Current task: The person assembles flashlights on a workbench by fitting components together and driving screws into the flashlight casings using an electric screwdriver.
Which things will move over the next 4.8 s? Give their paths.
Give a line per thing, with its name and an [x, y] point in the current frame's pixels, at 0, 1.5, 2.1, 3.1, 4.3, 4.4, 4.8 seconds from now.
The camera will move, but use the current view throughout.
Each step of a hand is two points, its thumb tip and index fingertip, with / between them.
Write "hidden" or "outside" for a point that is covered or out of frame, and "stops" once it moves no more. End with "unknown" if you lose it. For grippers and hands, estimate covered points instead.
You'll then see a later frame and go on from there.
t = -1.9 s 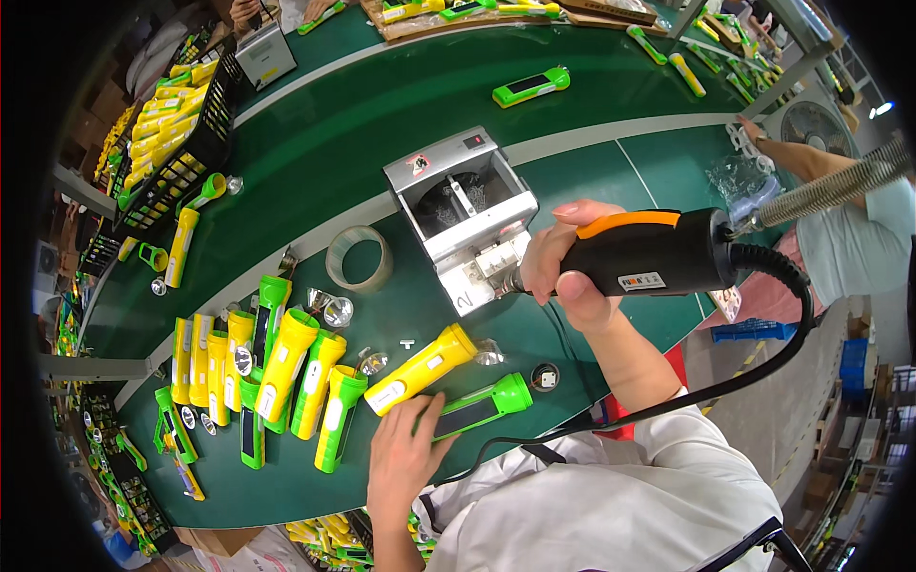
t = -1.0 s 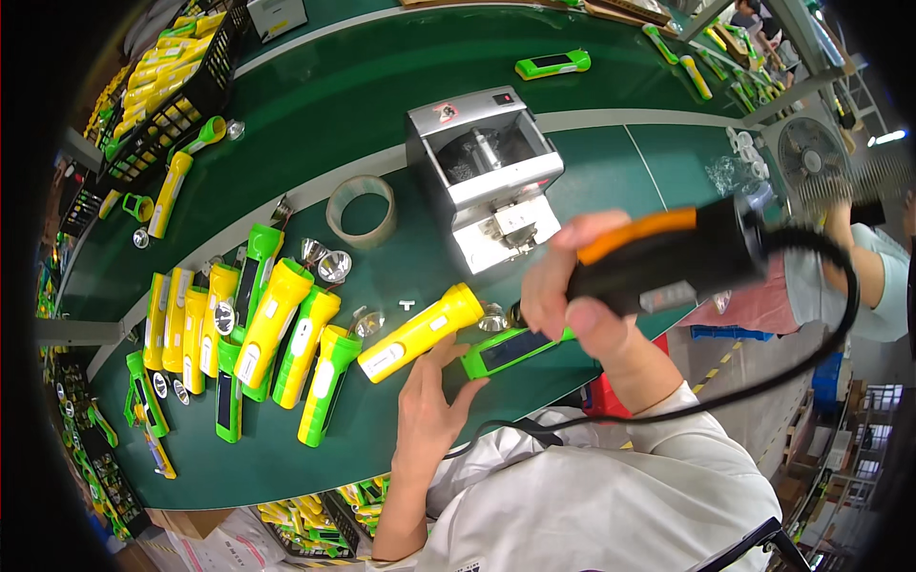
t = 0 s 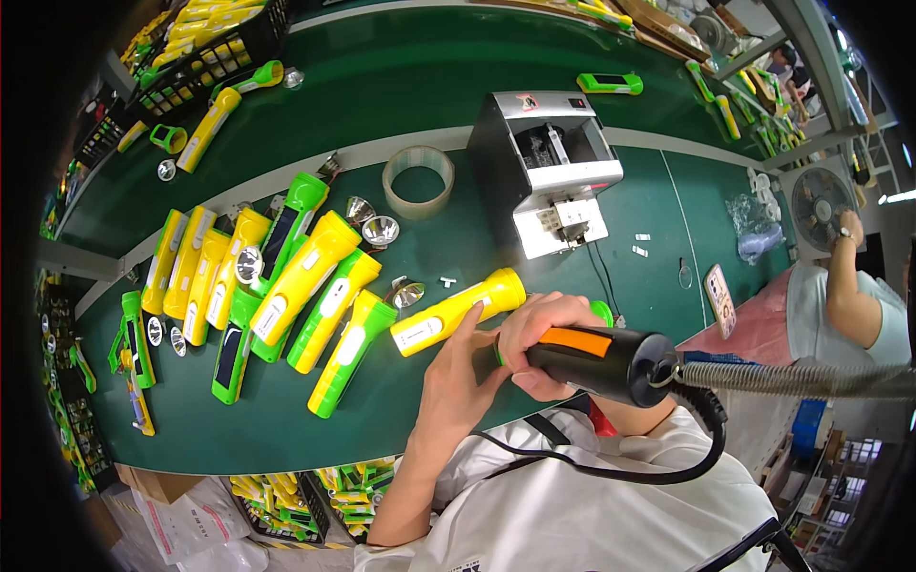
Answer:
black and orange electric screwdriver: [590, 359] [711, 194] [636, 345] [752, 261] [685, 280] [680, 283] [662, 299]
green and yellow flashlight: [551, 332] [562, 327] [521, 334] [539, 327] [553, 322] stops
left hand: [511, 368]/[482, 306] [505, 359]/[504, 325] [502, 357]/[507, 330] [490, 368]/[492, 344] [532, 351]/[535, 331] stops
right hand: [513, 369]/[526, 337] [635, 207]/[643, 157] [543, 370]/[567, 304] [724, 278]/[726, 206] [607, 301]/[609, 257] [600, 306]/[604, 255] [580, 318]/[599, 275]

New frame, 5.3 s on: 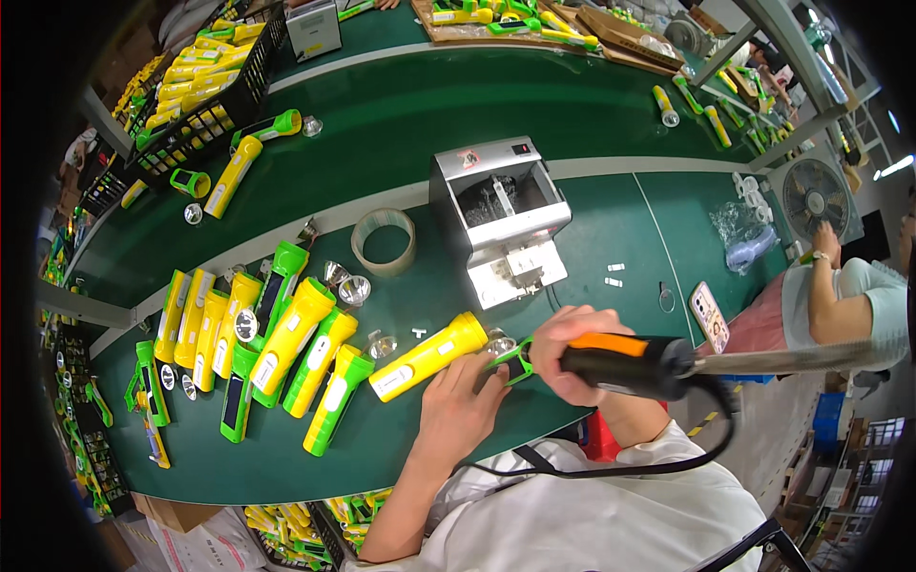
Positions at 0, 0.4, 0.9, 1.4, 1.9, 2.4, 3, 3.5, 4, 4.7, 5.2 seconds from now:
black and orange electric screwdriver: [618, 363] [667, 272] [616, 200] [655, 340] [637, 359] [641, 366] [650, 375] [649, 376] [631, 382] [606, 375] [702, 356]
green and yellow flashlight: [515, 363] [510, 364] [511, 361] [516, 363] [515, 363] [513, 364] [515, 361] [514, 360] [515, 363] [521, 370] [503, 379]
left hand: [503, 390]/[503, 373] [502, 391]/[498, 374] [501, 391]/[497, 375] [503, 385]/[504, 370] [502, 387]/[503, 372] [508, 386]/[505, 371] [511, 377]/[504, 369] [511, 378]/[505, 369] [507, 382]/[504, 372] [507, 386]/[507, 368] [474, 395]/[468, 363]
right hand: [549, 379]/[558, 339] [612, 300]/[618, 227] [527, 240]/[536, 198] [567, 363]/[573, 320] [553, 384]/[567, 331] [568, 393]/[579, 336] [584, 405]/[590, 345] [567, 396]/[586, 345] [556, 402]/[565, 361] [536, 390]/[547, 363] [634, 398]/[643, 323]

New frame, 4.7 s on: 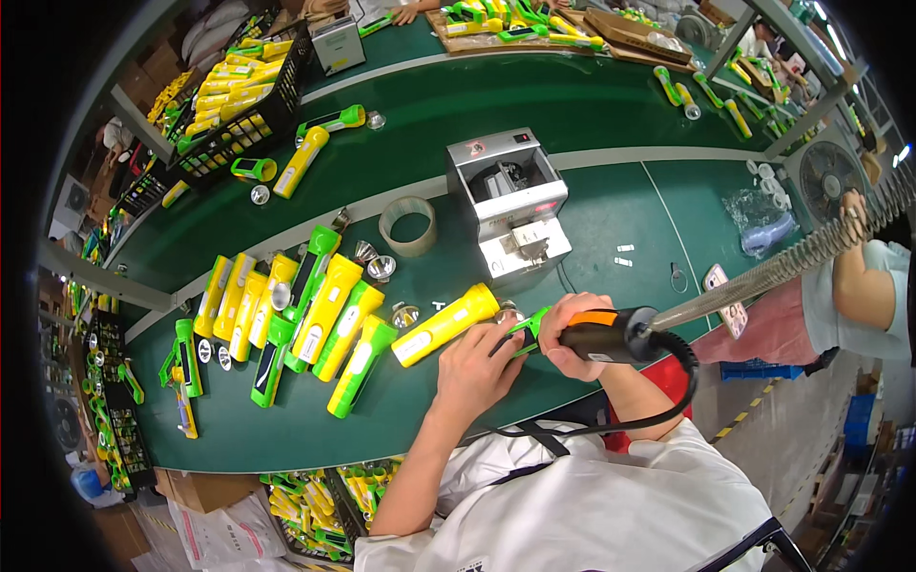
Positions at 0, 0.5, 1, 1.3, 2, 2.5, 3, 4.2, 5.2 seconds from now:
black and orange electric screwdriver: [604, 335] [687, 301] [713, 284] [683, 256] [697, 241] [642, 211] [591, 182] [564, 318] [633, 225]
green and yellow flashlight: [527, 333] [505, 333] [473, 40] [498, 94] [527, 108] stops
green and yellow flashlight: [301, 162] [301, 162] [301, 162] [301, 162] [320, 126] [508, 366] [512, 350] [511, 345] [544, 335]
left hand: [519, 358]/[518, 339] [485, 361]/[478, 328] [457, 116]/[455, 80] [494, 134]/[500, 108] [300, 160]/[295, 129] [488, 385]/[498, 358] [476, 382]/[473, 354] [508, 364]/[481, 316] [507, 368]/[492, 338]
right hand: [539, 350]/[547, 321] [622, 343]/[624, 269] [669, 318]/[670, 258] [643, 289]/[642, 234] [635, 258]/[649, 195] [580, 231]/[584, 171] [527, 208]/[533, 173] [498, 347]/[499, 307] [584, 249]/[593, 185]

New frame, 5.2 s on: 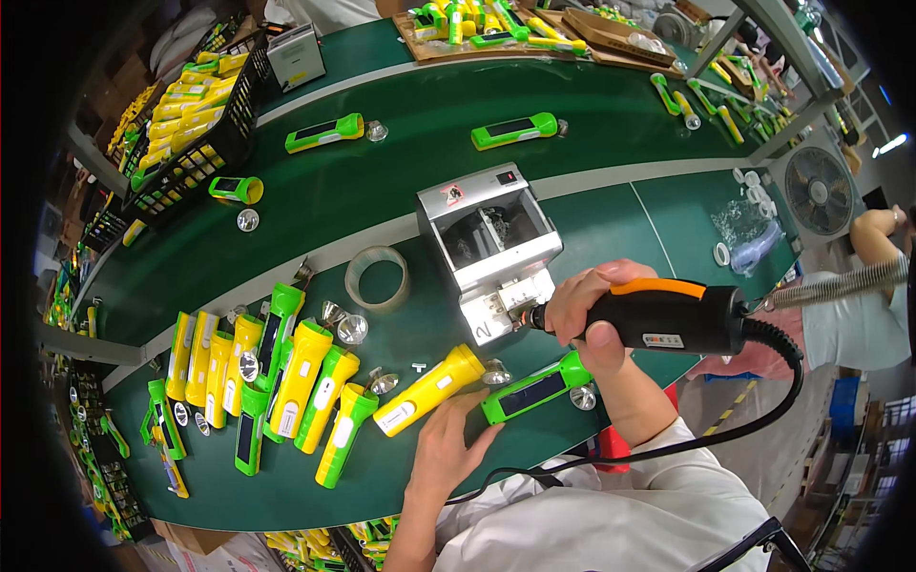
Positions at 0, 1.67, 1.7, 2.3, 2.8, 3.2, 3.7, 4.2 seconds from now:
black and orange electric screwdriver: [651, 316] [569, 442] [566, 447] [692, 381] [653, 326] [571, 221] [634, 312] [677, 336]
green and yellow flashlight: [535, 389] [541, 378] [540, 377] [523, 389] [512, 390] stops
left hand: [498, 425]/[481, 397] [493, 416]/[491, 397] [493, 416]/[491, 397] [479, 428]/[471, 409] [497, 427]/[497, 406] [502, 416]/[501, 395] stops
right hand: [594, 346]/[605, 260] [497, 454]/[503, 428] [495, 459]/[502, 432] [634, 421]/[643, 331] [574, 355]/[590, 270] [506, 276]/[506, 229] [560, 335]/[569, 270] [613, 364]/[629, 291]

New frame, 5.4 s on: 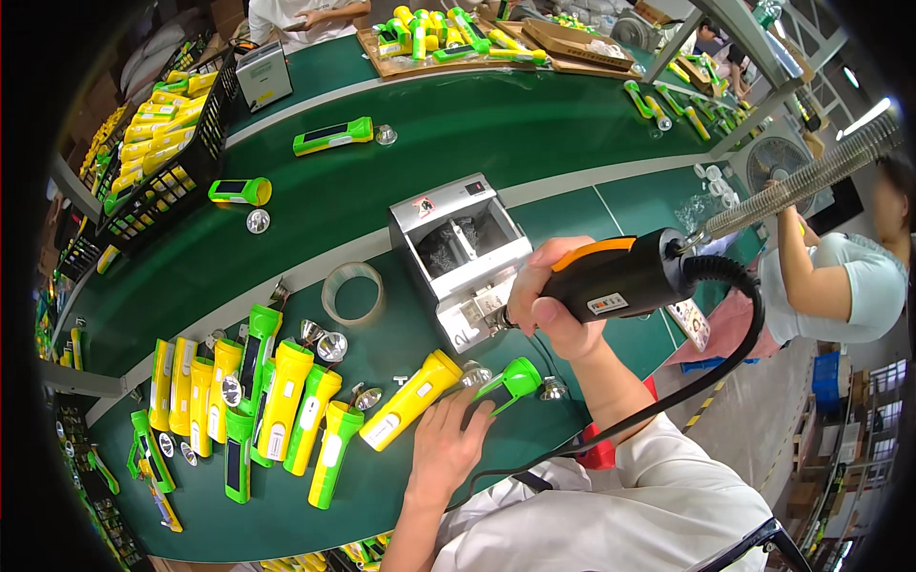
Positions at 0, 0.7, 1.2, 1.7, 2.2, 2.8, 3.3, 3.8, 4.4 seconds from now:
black and orange electric screwdriver: [604, 280] [682, 333] [665, 327] [647, 325] [557, 241] [512, 196] [650, 301] [637, 311] [637, 323]
right hand: [519, 305]/[527, 260] [614, 356]/[629, 292] [609, 357]/[617, 280] [588, 360]/[595, 283] [487, 286]/[489, 253] [463, 260]/[462, 226] [588, 318]/[590, 262] [570, 336]/[580, 274] [573, 352]/[579, 285]

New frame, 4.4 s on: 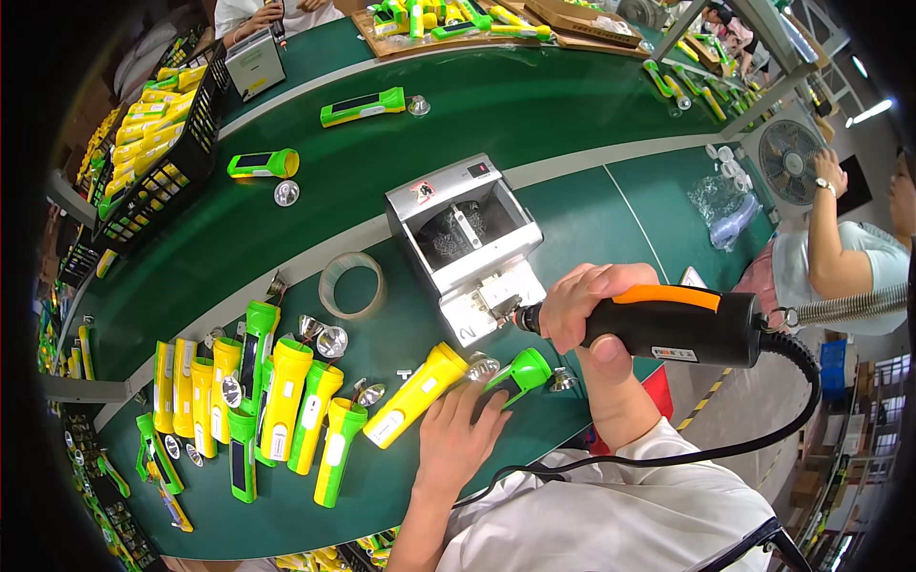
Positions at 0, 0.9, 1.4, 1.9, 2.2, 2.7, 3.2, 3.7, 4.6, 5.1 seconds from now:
black and orange electric screwdriver: [661, 325] [609, 253] [622, 284] [639, 258] [633, 282] [582, 225] [639, 296] [524, 189] [539, 188] [530, 211]
green and yellow flashlight: [507, 385] [507, 385] [508, 387] [509, 387] [508, 388] [506, 387] [495, 395] stops
left hand: [503, 415]/[500, 393] [500, 415]/[501, 393] [500, 415]/[504, 395] [498, 416]/[505, 395] [501, 418]/[505, 395] [498, 416]/[503, 395] [488, 424]/[491, 400] stops
right hand: [590, 355]/[598, 280] [517, 287]/[526, 239] [531, 309]/[546, 253] [546, 301]/[554, 241] [550, 317]/[556, 248] [502, 278]/[503, 235] [542, 324]/[544, 266] [472, 270]/[467, 233] [484, 273]/[480, 230] [465, 279]/[467, 235]

